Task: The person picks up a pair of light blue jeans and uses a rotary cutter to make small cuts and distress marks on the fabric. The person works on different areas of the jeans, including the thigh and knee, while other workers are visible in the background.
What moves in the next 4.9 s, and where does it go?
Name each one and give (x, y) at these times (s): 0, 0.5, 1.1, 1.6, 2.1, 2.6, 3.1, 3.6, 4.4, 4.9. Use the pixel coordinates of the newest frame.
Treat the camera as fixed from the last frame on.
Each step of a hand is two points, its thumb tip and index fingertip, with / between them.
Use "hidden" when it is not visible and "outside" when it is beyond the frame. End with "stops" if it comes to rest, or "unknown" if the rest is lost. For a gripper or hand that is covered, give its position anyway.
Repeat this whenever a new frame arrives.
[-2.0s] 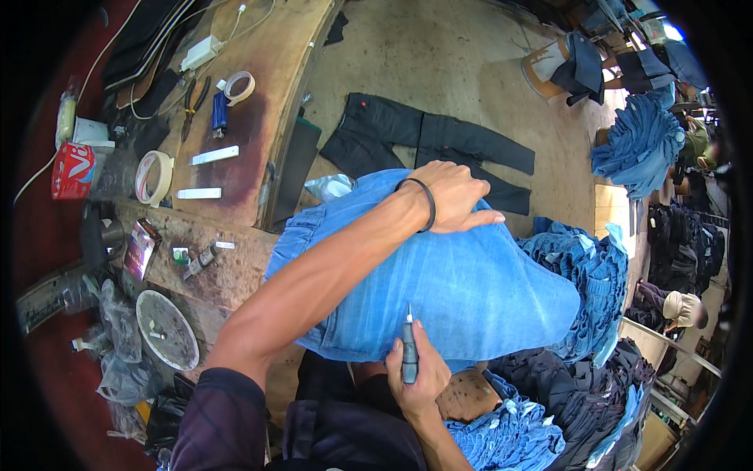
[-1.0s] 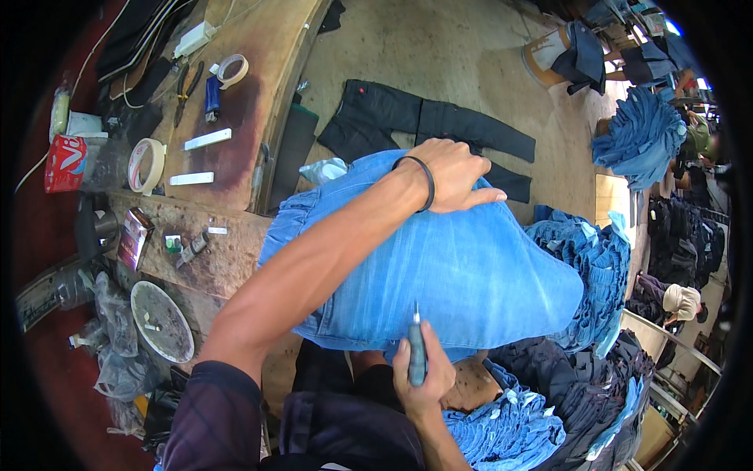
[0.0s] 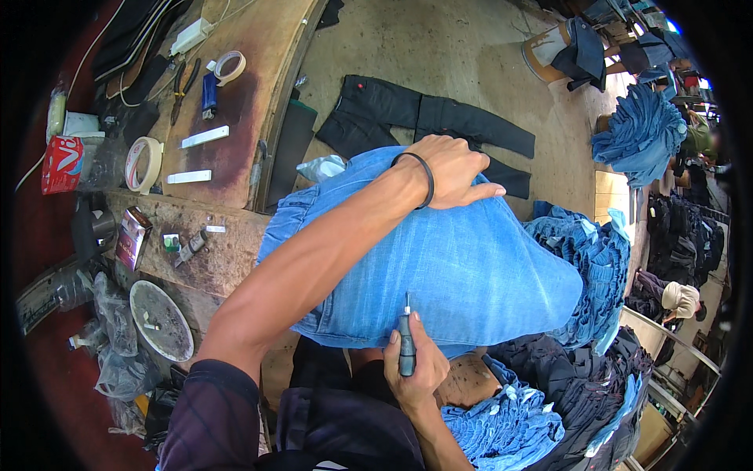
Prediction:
grey handheld rotary cutter: (406, 340) (414, 357) (409, 332) (402, 353) (409, 330) (408, 355) (409, 334) (414, 330) stops
right hand: (394, 332)/(416, 313) (399, 344)/(423, 329) (398, 322)/(421, 305) (392, 345)/(412, 326) (398, 321)/(420, 302) (396, 340)/(419, 322) (399, 330)/(419, 310) (404, 321)/(427, 300) (406, 322)/(428, 301) (409, 324)/(432, 306)

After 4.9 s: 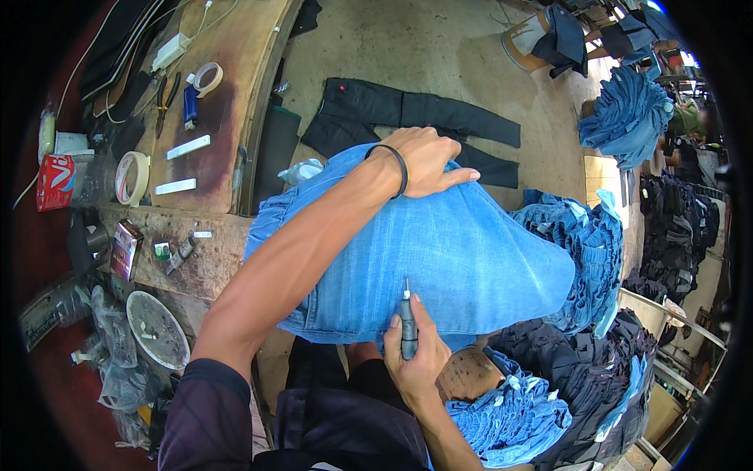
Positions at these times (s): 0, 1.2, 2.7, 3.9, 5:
light blue jeans: (424, 253) (423, 252) (429, 274) (417, 274) (420, 269)
grey handheld rotary cutter: (407, 324) (406, 349) (564, 292) (484, 326) (481, 294)
left hand: (476, 179)/(439, 165) (475, 178)/(439, 164) (293, 281)/(274, 240) (488, 250)/(447, 228) (501, 223)/(467, 216)
right hand: (397, 317)/(418, 297) (397, 345)/(415, 324) (556, 293)/(567, 282) (473, 326)/(493, 303) (470, 289)/(489, 270)

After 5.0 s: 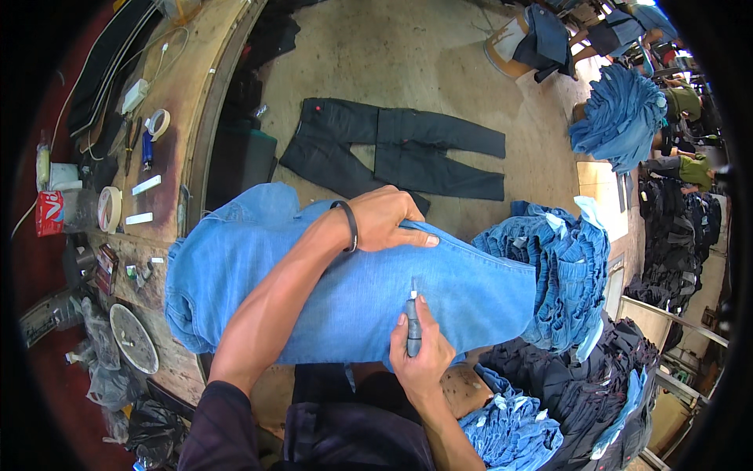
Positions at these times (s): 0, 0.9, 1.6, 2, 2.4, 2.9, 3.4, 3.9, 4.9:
grey handheld rotary cutter: (413, 321) (406, 369) (411, 330) (406, 367) (417, 320) (410, 365) (417, 323) (420, 333) (422, 323)
right hand: (403, 315)/(421, 297) (396, 361)/(412, 343) (401, 327)/(419, 307) (397, 361)/(414, 344) (406, 313)/(425, 294) (400, 354)/(418, 336) (407, 318)/(425, 299) (408, 329)/(427, 311) (411, 318)/(431, 298)

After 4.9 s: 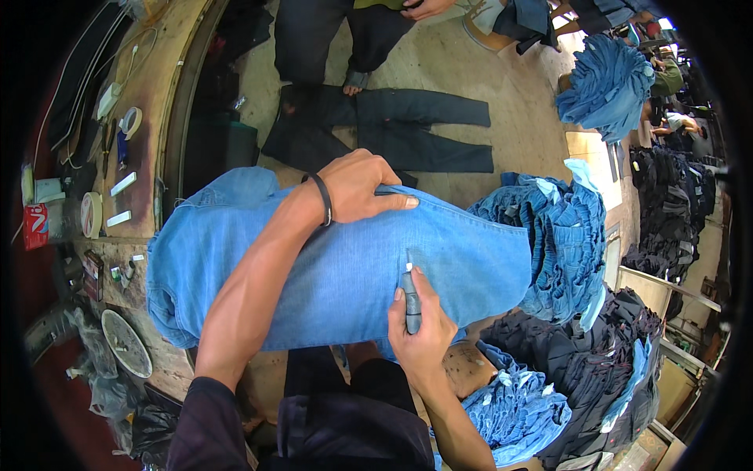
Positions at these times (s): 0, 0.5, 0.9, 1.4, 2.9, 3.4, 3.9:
grey handheld rotary cutter: (412, 298) (405, 336) (411, 296) (405, 342) (410, 338) (425, 344) (419, 300)
right hand: (400, 293)/(419, 269) (395, 330)/(409, 308) (401, 293)/(417, 269) (395, 334)/(410, 312) (399, 328)/(414, 306) (408, 334)/(433, 315) (406, 293)/(425, 269)

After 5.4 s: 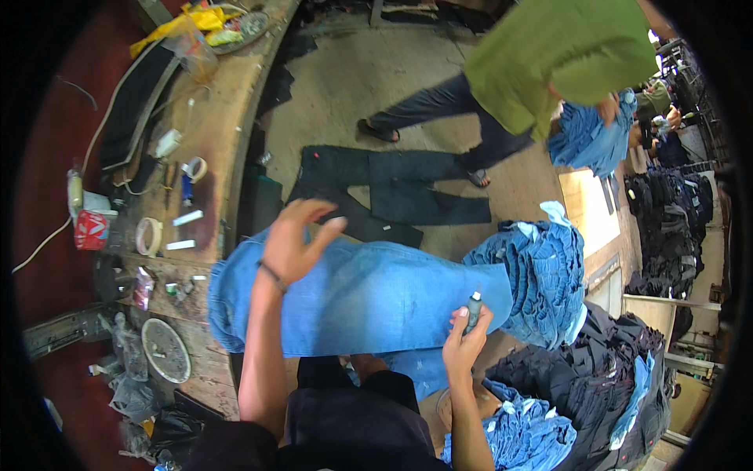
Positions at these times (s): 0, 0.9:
grey handheld rotary cutter: (473, 313) (474, 294)
left hand: (335, 229)/(328, 213) (297, 281)/(292, 281)
right hand: (461, 312)/(472, 304) (468, 291)/(480, 284)

